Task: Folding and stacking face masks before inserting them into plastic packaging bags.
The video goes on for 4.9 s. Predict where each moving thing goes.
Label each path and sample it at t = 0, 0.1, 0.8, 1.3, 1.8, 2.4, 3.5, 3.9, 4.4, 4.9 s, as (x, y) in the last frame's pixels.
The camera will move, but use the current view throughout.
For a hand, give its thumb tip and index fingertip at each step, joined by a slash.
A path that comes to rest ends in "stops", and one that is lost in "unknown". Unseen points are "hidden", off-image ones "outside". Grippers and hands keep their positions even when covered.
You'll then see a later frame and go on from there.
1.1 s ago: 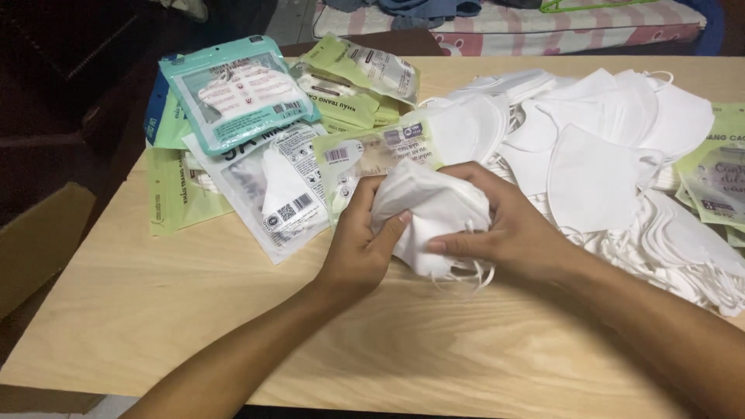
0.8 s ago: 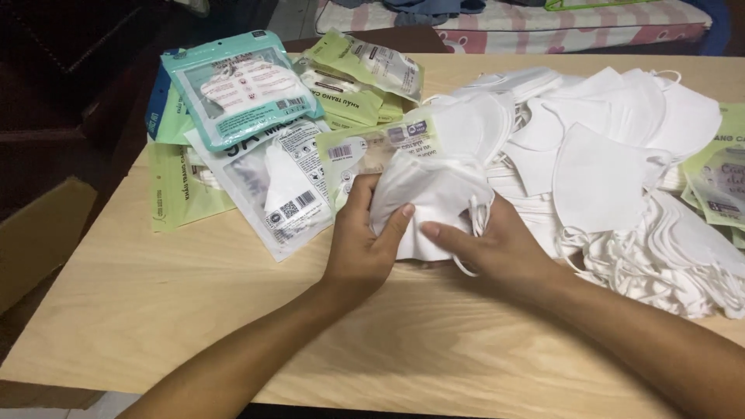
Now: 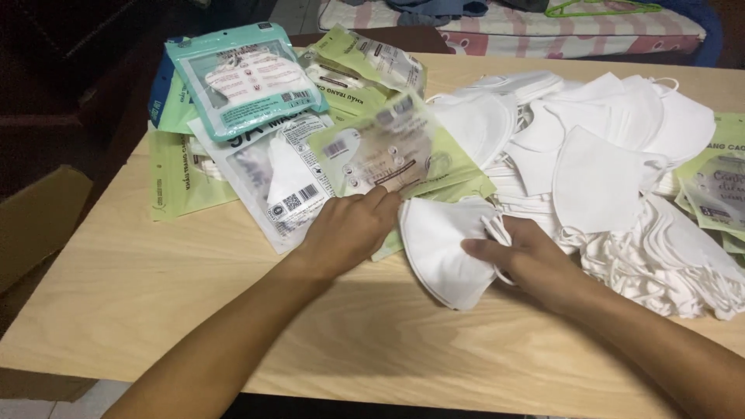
stack of folded white face masks: (452, 249) (457, 246) (448, 221) (430, 248) (455, 212) (440, 222) (439, 218) (454, 185) (441, 154) (380, 107)
light green and clear plastic mask bag: (392, 161) (390, 144) (385, 110) (367, 108) (381, 113) (396, 122) (363, 122) (367, 136) (359, 118) (351, 87)
left hand: (386, 213)/(388, 206) (387, 203)/(388, 198) (390, 197)/(399, 188) (360, 173)/(370, 156) (374, 185)/(383, 175) (373, 180)/(374, 163) (387, 190)/(380, 178) (404, 208)/(408, 200) (402, 203)/(406, 190) (393, 201)/(405, 188)
right hand: (458, 241)/(462, 251) (464, 237)/(470, 248) (459, 220)/(468, 232) (449, 261)/(432, 235) (471, 207)/(471, 216) (462, 230)/(443, 202) (452, 219)/(447, 208) (446, 183)/(447, 179) (417, 183)/(423, 170) (389, 175)/(375, 148)

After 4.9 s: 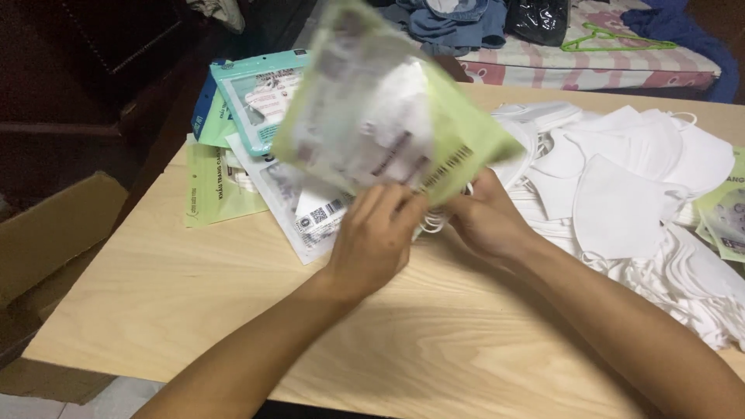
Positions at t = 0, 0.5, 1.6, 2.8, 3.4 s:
stack of folded white face masks: (410, 130) (397, 205) (421, 243) (409, 262) (405, 255)
light green and clear plastic mask bag: (384, 111) (435, 198) (434, 211) (415, 234) (409, 224)
left hand: (417, 217)/(429, 205) (436, 226)/(398, 138) (376, 174)/(379, 194) (385, 173)/(384, 181) (361, 160)/(371, 168)
right hand: (415, 193)/(402, 168) (439, 208)/(418, 193) (502, 152)/(506, 127) (455, 186)/(440, 201) (446, 222)/(426, 227)

